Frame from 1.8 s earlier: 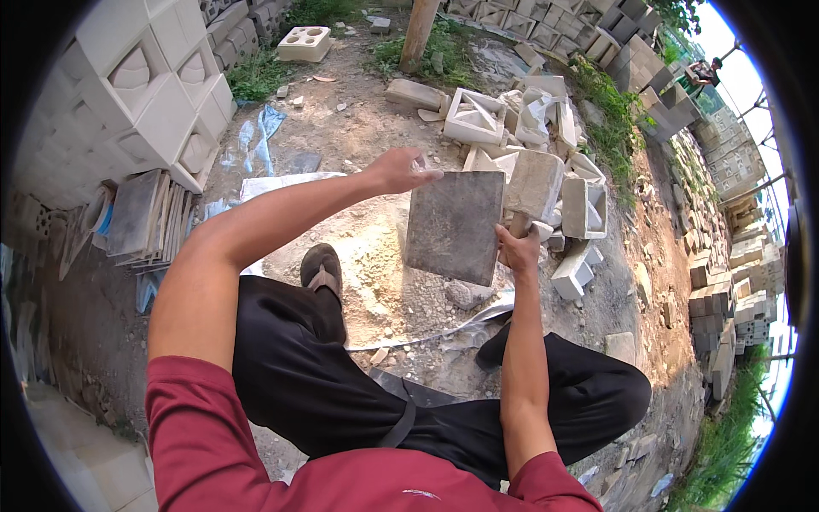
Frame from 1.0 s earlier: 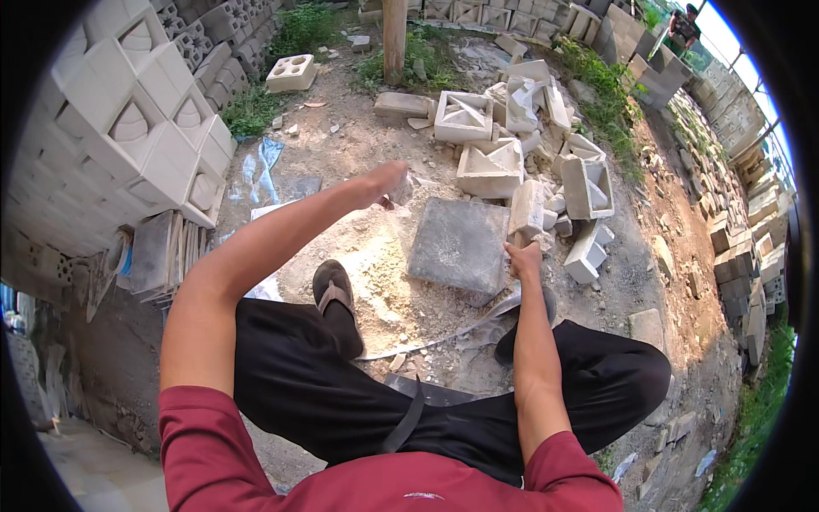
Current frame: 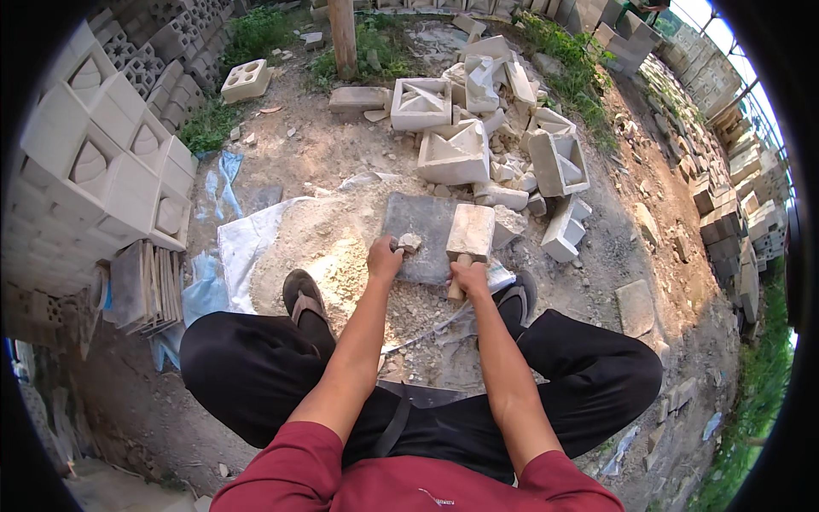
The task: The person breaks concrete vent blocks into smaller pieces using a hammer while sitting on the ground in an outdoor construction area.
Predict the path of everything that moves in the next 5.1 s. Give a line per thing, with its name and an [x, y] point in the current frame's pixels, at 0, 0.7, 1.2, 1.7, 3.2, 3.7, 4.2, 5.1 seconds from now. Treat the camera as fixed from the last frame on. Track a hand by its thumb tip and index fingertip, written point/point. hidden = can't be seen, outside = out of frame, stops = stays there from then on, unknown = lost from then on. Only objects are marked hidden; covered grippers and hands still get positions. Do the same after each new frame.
wooden block mallet: [470, 238] [437, 199] [438, 207] [441, 209] [434, 205] [426, 200] [432, 231] [445, 232]
right hand: [453, 265]/[455, 272] [423, 240]/[435, 232] [426, 246]/[438, 236] [430, 244]/[441, 238] [425, 247]/[437, 240] [419, 244]/[431, 235] [430, 270]/[443, 262] [434, 270]/[447, 265]

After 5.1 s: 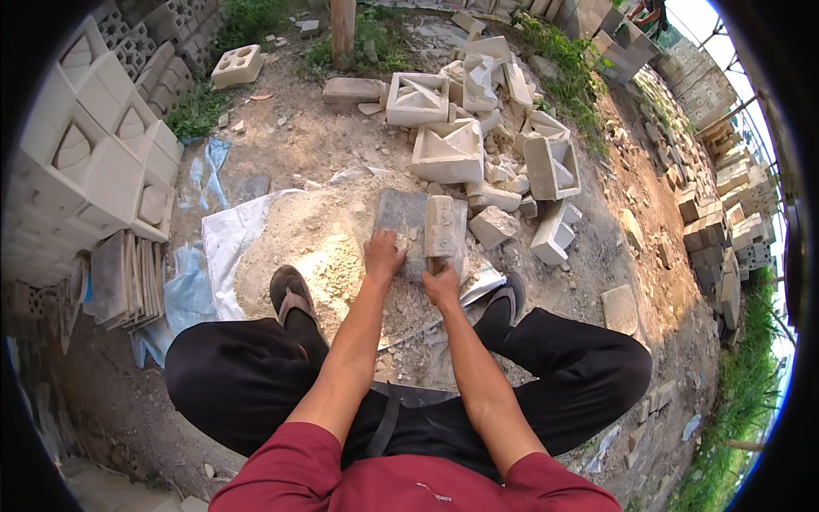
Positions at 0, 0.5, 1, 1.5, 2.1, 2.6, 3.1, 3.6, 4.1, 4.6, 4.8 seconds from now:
wooden block mallet: [439, 232] [418, 222] [419, 217] [417, 208] [418, 225] [411, 217] [417, 212] [423, 200] [416, 207] [419, 227] [419, 204]
left hand: [409, 249]/[397, 232] [403, 251]/[393, 237] [400, 257]/[391, 237] [396, 258]/[388, 240] [396, 259]/[385, 242] stops
right hand: [427, 270]/[439, 264] [418, 262]/[431, 256] [418, 260]/[429, 255] [414, 255]/[425, 253] [412, 263]/[423, 262] [409, 255]/[419, 254] [414, 251]/[423, 252] [414, 244]/[424, 250] [409, 248]/[419, 251] [414, 260]/[427, 257] [414, 246]/[424, 251]

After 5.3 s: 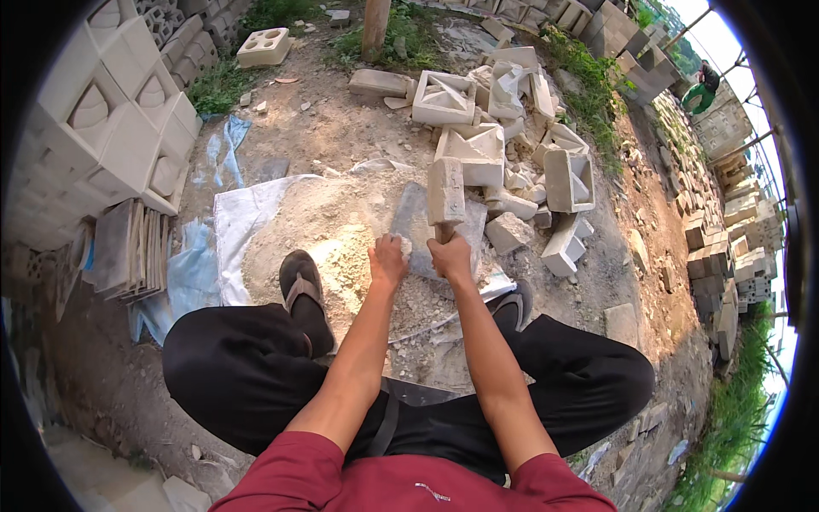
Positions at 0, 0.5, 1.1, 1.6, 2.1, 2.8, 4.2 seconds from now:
wooden block mallet: [445, 197] [426, 220] [460, 226] [459, 225] [455, 214] [457, 214] [452, 207]
small concrete chunk: [404, 244] [411, 244] [416, 230] [419, 231] [419, 241] [428, 243] [418, 243]
left hand: [408, 257]/[403, 242] [409, 256]/[404, 238] [427, 242]/[411, 221] [419, 238]/[419, 227] [420, 251]/[414, 235] [423, 252]/[421, 242] [420, 252]/[415, 241]
right hand: [435, 244]/[443, 249] [426, 256]/[436, 256] [445, 262]/[456, 268] [443, 263]/[457, 266] [439, 254]/[446, 253] [439, 255]/[451, 248] [429, 249]/[440, 244]

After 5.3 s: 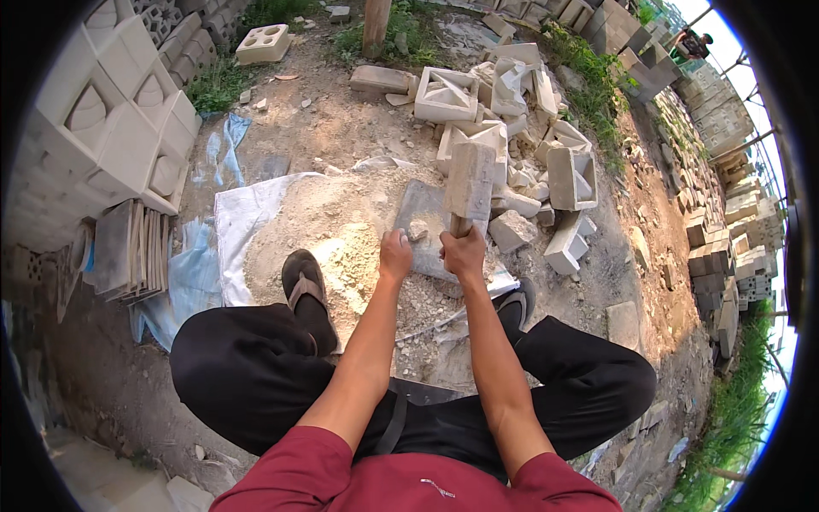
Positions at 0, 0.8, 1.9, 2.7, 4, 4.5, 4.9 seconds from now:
wooden block mallet: [468, 187] [449, 204] [451, 212] [457, 203] [451, 204] [460, 224] [452, 191]
left hand: [404, 236]/[402, 230] [406, 237]/[394, 221] [427, 242]/[418, 229] [414, 249]/[405, 227] [424, 237]/[409, 216] [427, 232]/[423, 219] [424, 234]/[421, 224]
right hand: [445, 231]/[453, 231] [438, 250]/[445, 252] [437, 256]/[449, 253] [442, 249]/[452, 249] [447, 252]/[452, 258] [456, 265]/[461, 273] [442, 241]/[449, 244]

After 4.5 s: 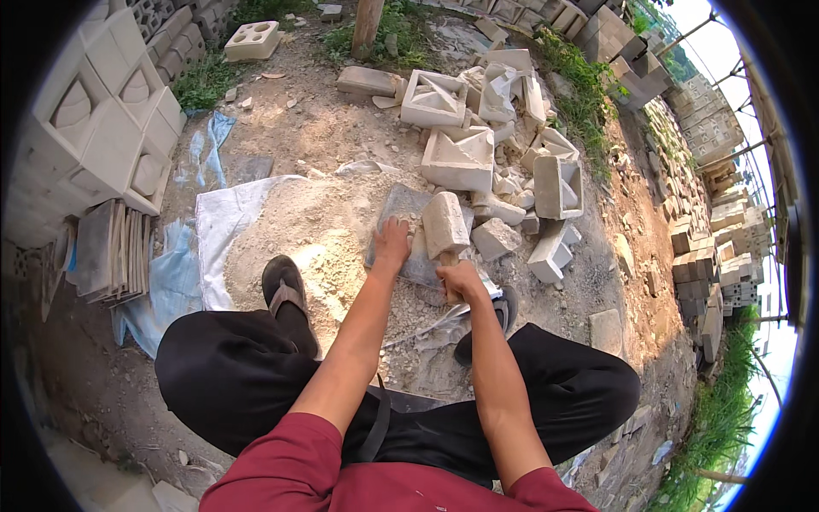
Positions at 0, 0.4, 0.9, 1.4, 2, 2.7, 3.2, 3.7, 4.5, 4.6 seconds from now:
wooden block mallet: [444, 230] [437, 197] [442, 188] [430, 192] [419, 193] [446, 236] [446, 191] [433, 195] [437, 220] [427, 211]
left hand: [410, 238]/[406, 225] [407, 240]/[404, 229] [399, 246]/[395, 238] [396, 248]/[392, 240] [396, 249]/[392, 241] [419, 230]/[412, 217] [402, 248]/[394, 231] [392, 246]/[385, 227] [405, 242]/[399, 224] [398, 242]/[390, 223]
right hand: [439, 272]/[443, 280] [426, 248]/[432, 251] [427, 238]/[433, 244] [424, 238]/[428, 245] [415, 244]/[422, 250] [429, 274]/[435, 279] [424, 235]/[432, 239] [418, 242]/[426, 248] [431, 260]/[441, 263] [424, 254]/[430, 259]

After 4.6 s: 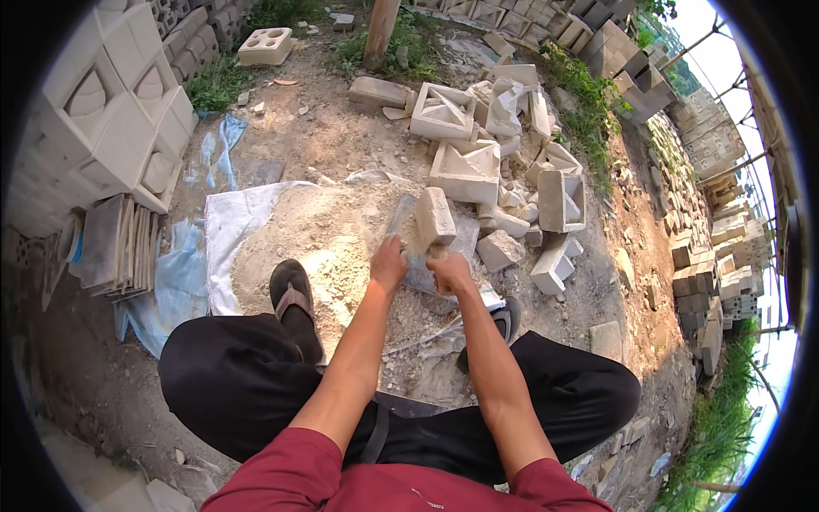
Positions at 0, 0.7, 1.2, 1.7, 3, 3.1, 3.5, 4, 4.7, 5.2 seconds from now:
wooden block mallet: [435, 223] [445, 193] [437, 204] [447, 218] [451, 177] [450, 182] [435, 194] [438, 218] [465, 237] [443, 206]
left hand: [405, 252]/[398, 233] [399, 262]/[394, 238] [404, 262]/[397, 237] [407, 265]/[404, 238] [408, 268]/[401, 241] [411, 268]/[403, 242] [409, 270]/[406, 246] [409, 257]/[403, 242] [402, 257]/[392, 246] [390, 277]/[386, 265]
right hand: [430, 264]/[436, 269] [431, 238]/[436, 245] [435, 251]/[442, 257] [444, 259]/[450, 268] [432, 228]/[439, 230] [431, 230]/[440, 230] [437, 237]/[442, 243] [433, 262]/[441, 267] [452, 274]/[462, 273] [433, 258]/[444, 252]

